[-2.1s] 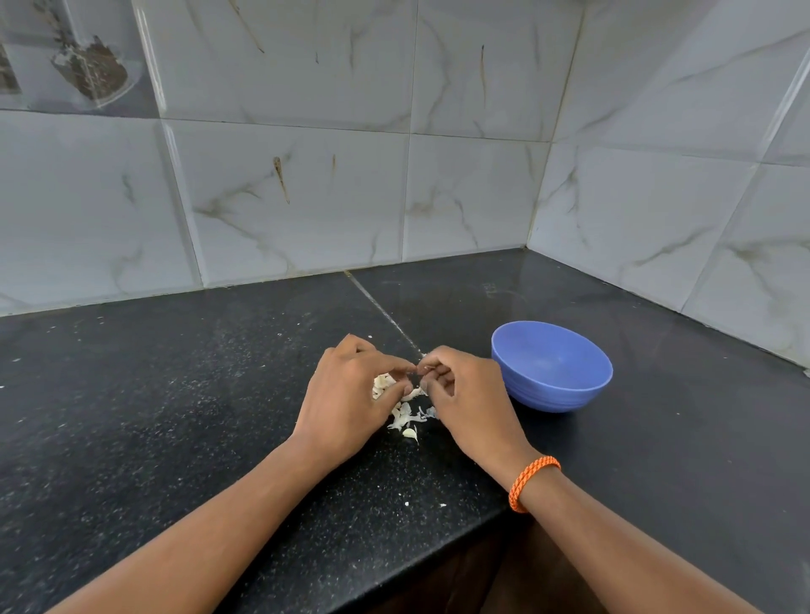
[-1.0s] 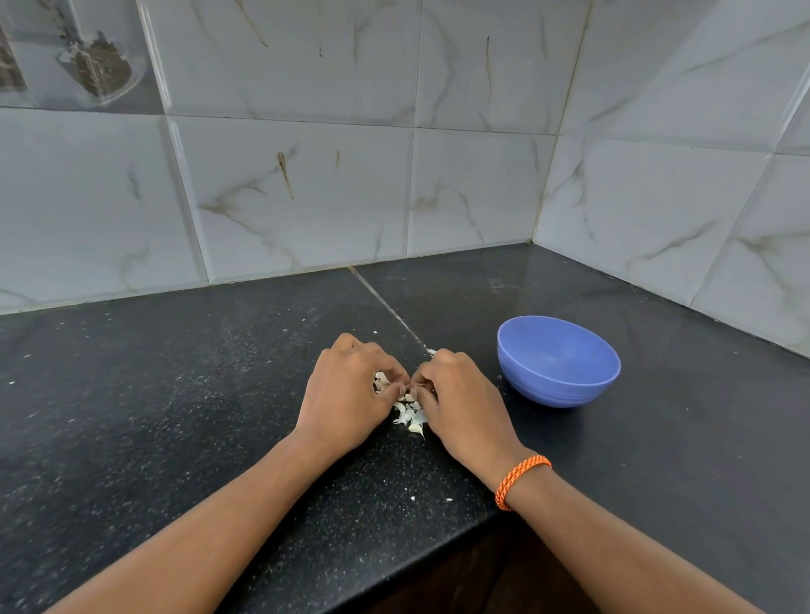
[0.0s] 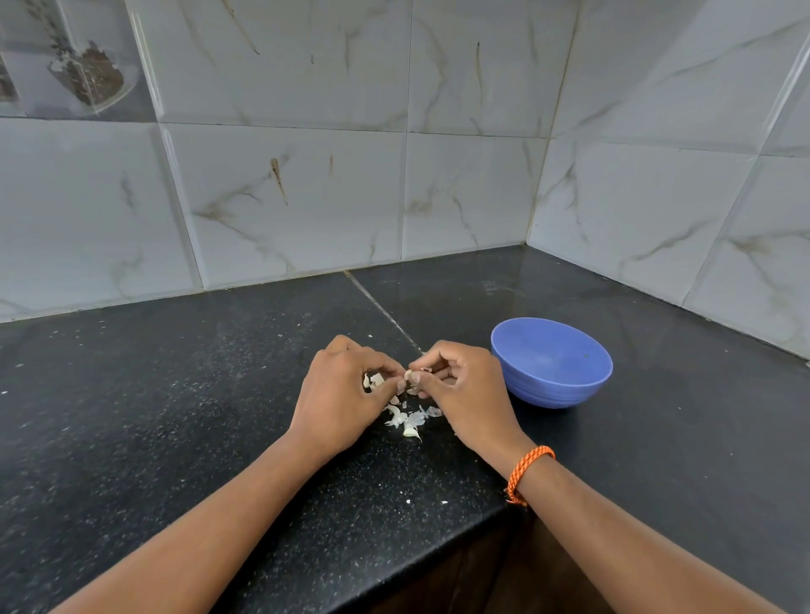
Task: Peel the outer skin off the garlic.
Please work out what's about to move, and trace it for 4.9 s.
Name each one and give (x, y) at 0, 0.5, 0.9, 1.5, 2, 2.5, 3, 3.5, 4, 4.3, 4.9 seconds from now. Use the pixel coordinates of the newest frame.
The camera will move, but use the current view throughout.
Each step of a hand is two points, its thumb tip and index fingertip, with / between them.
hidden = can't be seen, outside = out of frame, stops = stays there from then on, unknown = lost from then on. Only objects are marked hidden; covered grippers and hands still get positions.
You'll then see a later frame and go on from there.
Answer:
left hand: (402, 379)/(404, 373) (408, 379)/(403, 377) (393, 381)/(401, 368) (393, 363)/(402, 354) (390, 364)/(403, 352) (420, 384)/(413, 373) (416, 377)/(416, 369) (412, 381)/(422, 362) (412, 375)/(418, 366) (407, 366)/(416, 362) (406, 374)/(417, 364)
right hand: (413, 374)/(415, 376) (410, 376)/(403, 375) (422, 388)/(408, 392) (433, 389)/(416, 395) (440, 359)/(420, 363) (427, 378)/(418, 355) (420, 375)/(416, 368) (428, 370)/(424, 360) (423, 372)/(419, 366) (424, 370)/(418, 360) (421, 372)/(421, 367)

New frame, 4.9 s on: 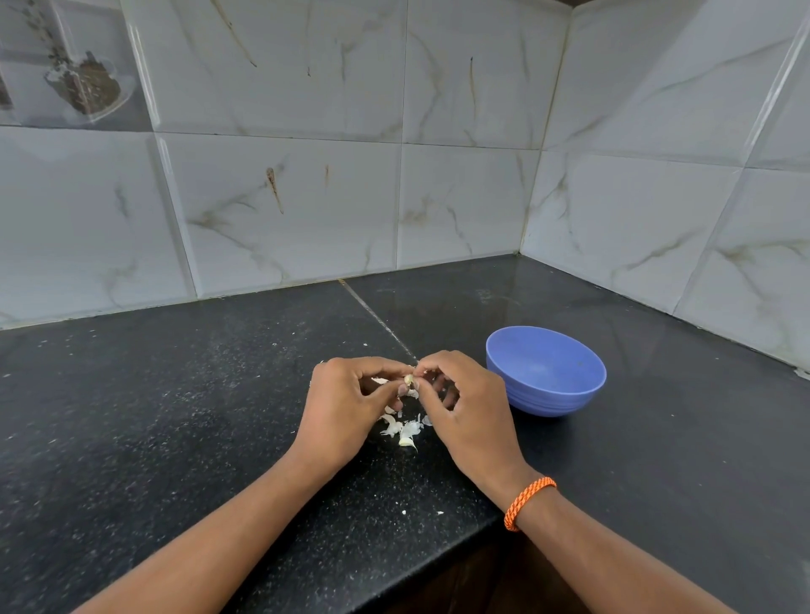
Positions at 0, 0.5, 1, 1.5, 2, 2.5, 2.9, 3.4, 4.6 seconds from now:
small garlic clove: (409, 380) (411, 379) (410, 377) (402, 366) stops
left hand: (401, 383)/(413, 373) (404, 380)/(412, 368) (409, 383)/(417, 374) (403, 370)/(406, 361) (396, 370)/(402, 357) (394, 373)/(402, 360) (392, 374)/(401, 360) (393, 376)/(403, 362) (394, 375)/(406, 356)
right hand: (416, 380)/(417, 376) (421, 379)/(414, 372) (421, 374)/(418, 376) (423, 375)/(421, 378) (416, 365)/(424, 376) (417, 368)/(408, 371) (433, 374)/(412, 370) (425, 371)/(415, 361) (423, 373)/(413, 361)

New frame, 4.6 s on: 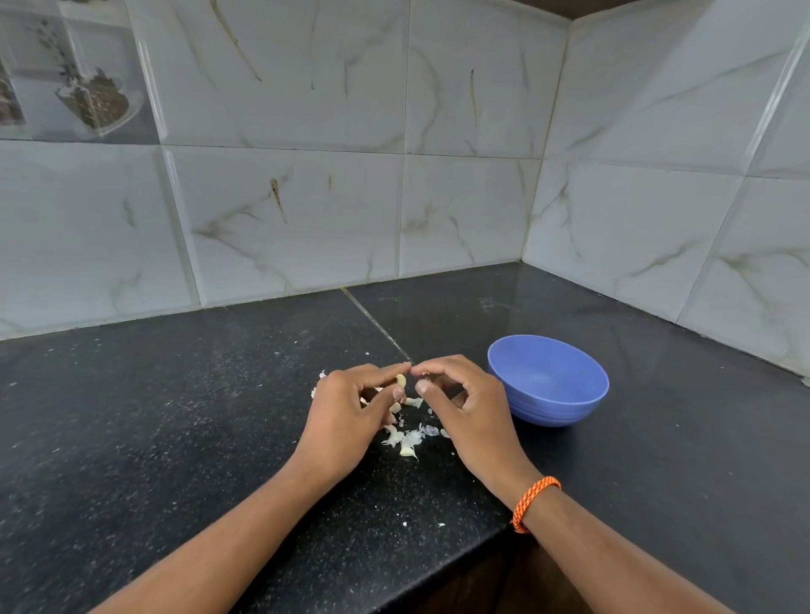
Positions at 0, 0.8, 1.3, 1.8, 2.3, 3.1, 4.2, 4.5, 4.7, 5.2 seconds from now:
small garlic clove: (401, 380) (414, 391) (415, 392) (417, 390) (419, 389) (410, 383) stops
left hand: (396, 385)/(407, 365) (408, 395)/(422, 381) (408, 400)/(417, 387) (414, 402)/(420, 376) (418, 409)/(410, 365) (404, 389)/(416, 374) (409, 388)/(404, 382) stops
right hand: (424, 382)/(414, 371) (419, 388)/(419, 372) (417, 392)/(431, 376) (420, 390)/(434, 372) (418, 382)/(427, 357) (437, 390)/(425, 379) (431, 380)/(414, 366) stops

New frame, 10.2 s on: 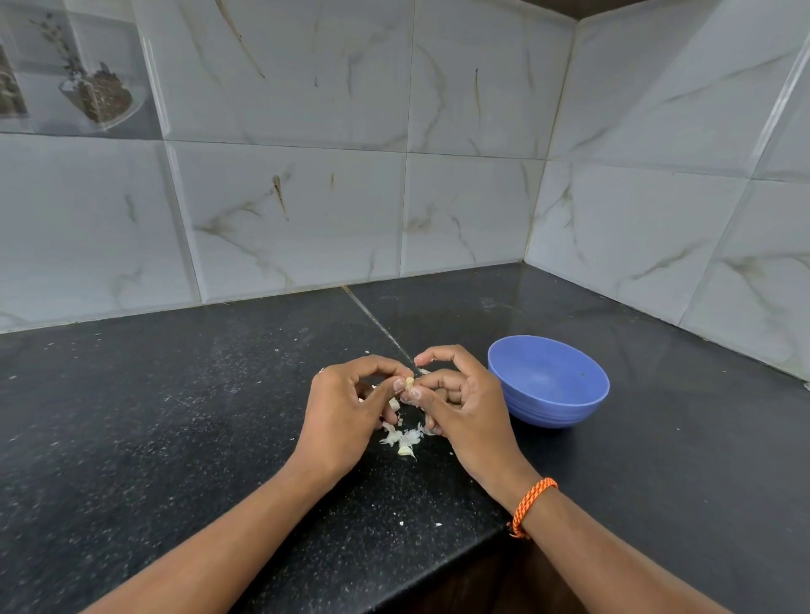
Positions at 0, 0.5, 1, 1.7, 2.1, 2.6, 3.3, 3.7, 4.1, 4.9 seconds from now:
right hand: (409, 387)/(420, 363) (424, 380)/(418, 366) (419, 382)/(414, 371) (416, 383)/(410, 374) (421, 381)/(411, 368) (423, 379)/(419, 370) (414, 387)/(410, 366) (426, 386)/(414, 362) (409, 390)/(409, 377) (427, 373)/(424, 365)

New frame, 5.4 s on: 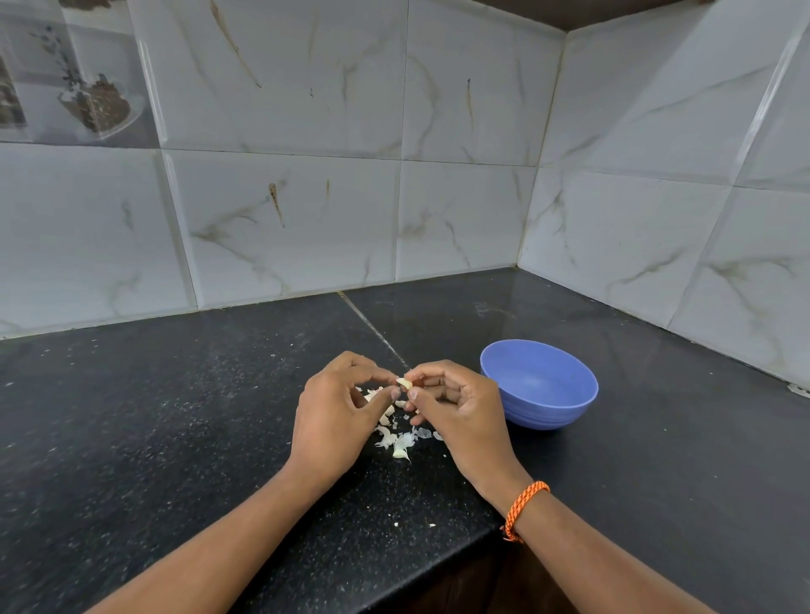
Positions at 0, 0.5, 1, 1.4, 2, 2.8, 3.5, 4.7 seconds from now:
left hand: (397, 386)/(400, 380) (395, 386)/(400, 389) (393, 390)/(392, 395) (393, 389)/(395, 396) (394, 381)/(403, 378) (367, 395)/(393, 373) (411, 396)/(404, 394) (398, 385)/(406, 393)
right hand: (413, 391)/(409, 377) (408, 390)/(407, 379) (400, 396)/(404, 387) (402, 397)/(408, 391) (419, 385)/(413, 374) (436, 378)/(418, 378) (417, 388)/(413, 382) (418, 381)/(405, 381)

